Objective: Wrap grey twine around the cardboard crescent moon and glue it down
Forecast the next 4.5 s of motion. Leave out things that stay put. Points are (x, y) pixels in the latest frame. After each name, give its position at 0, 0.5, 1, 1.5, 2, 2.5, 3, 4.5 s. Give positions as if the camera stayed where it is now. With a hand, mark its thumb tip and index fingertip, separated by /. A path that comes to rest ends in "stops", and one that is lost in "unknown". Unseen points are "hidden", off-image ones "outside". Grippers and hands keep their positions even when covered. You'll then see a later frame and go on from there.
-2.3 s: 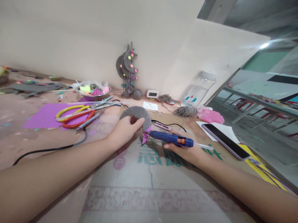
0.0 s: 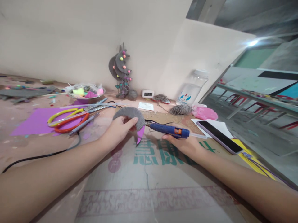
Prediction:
twine-wrapped cardboard crescent moon: (136, 115) (136, 115) (136, 115) (137, 115) (137, 115) (140, 118) (141, 119) (145, 119)
blue hot glue gun: (169, 130) (171, 124) (160, 99) (156, 101) stops
left hand: (139, 118)/(137, 125) (139, 117)/(136, 125) (139, 117)/(138, 124) (139, 117)/(137, 124) (139, 118)/(137, 125) (141, 123)/(138, 132) (142, 124)/(140, 133) (146, 125)/(141, 135)
right hand: (162, 135)/(166, 134) (166, 126)/(167, 130) (158, 105)/(161, 104) (162, 108)/(163, 104) (147, 142)/(148, 136) (150, 131)/(149, 133) (152, 131)/(151, 133) (154, 127)/(153, 133)

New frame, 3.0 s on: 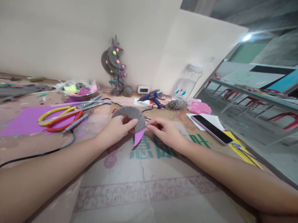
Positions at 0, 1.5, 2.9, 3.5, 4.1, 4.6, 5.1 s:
small metal thread snips: (148, 119) (148, 119) (148, 119) (148, 119) (148, 119) (148, 119) (169, 101)
left hand: (138, 120)/(136, 128) (141, 121)/(136, 131) (138, 118)/(135, 125) (139, 117)/(138, 122) (138, 116)/(135, 126) stops
right hand: (148, 126)/(147, 128) (149, 122)/(149, 128) (154, 116)/(149, 118) (144, 133)/(141, 133) (149, 121)/(144, 125) (152, 120)/(151, 120) (169, 102)/(167, 103)

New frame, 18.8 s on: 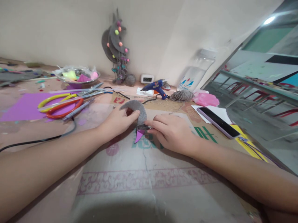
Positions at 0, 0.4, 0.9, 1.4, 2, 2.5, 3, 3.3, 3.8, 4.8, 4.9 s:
small metal thread snips: (146, 128) (144, 130) (144, 127) (146, 127) (145, 128) (145, 128) (144, 129) (143, 130) (149, 121) (145, 126) (145, 126)
right hand: (150, 129)/(146, 124) (149, 131)/(147, 127) (152, 128)/(146, 123) (152, 130)/(146, 124) (151, 131)/(145, 125) (152, 130)/(146, 125) (151, 131)/(144, 125) (152, 130)/(144, 126) (154, 123)/(147, 116) (151, 128)/(145, 122) (151, 128)/(145, 123)

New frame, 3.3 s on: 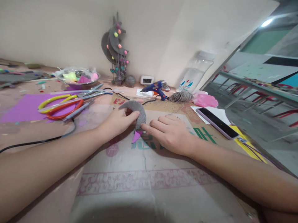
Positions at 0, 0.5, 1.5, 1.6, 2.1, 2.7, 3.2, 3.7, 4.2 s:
twine-wrapped cardboard crescent moon: (139, 110) (139, 109) (139, 108) (139, 108) (139, 108) (151, 102) (151, 101) (150, 103) (148, 105)
small metal thread snips: (142, 131) (149, 122) (145, 127) (145, 127) (156, 114) (164, 105) (164, 106) (163, 108) (162, 108)
right hand: (152, 131)/(143, 127) (153, 124)/(147, 117) (151, 129)/(145, 123) (150, 129)/(145, 124) (154, 120)/(150, 111) (157, 108)/(158, 114) (157, 109)/(158, 114) (156, 110)/(156, 115) (154, 112)/(154, 116)

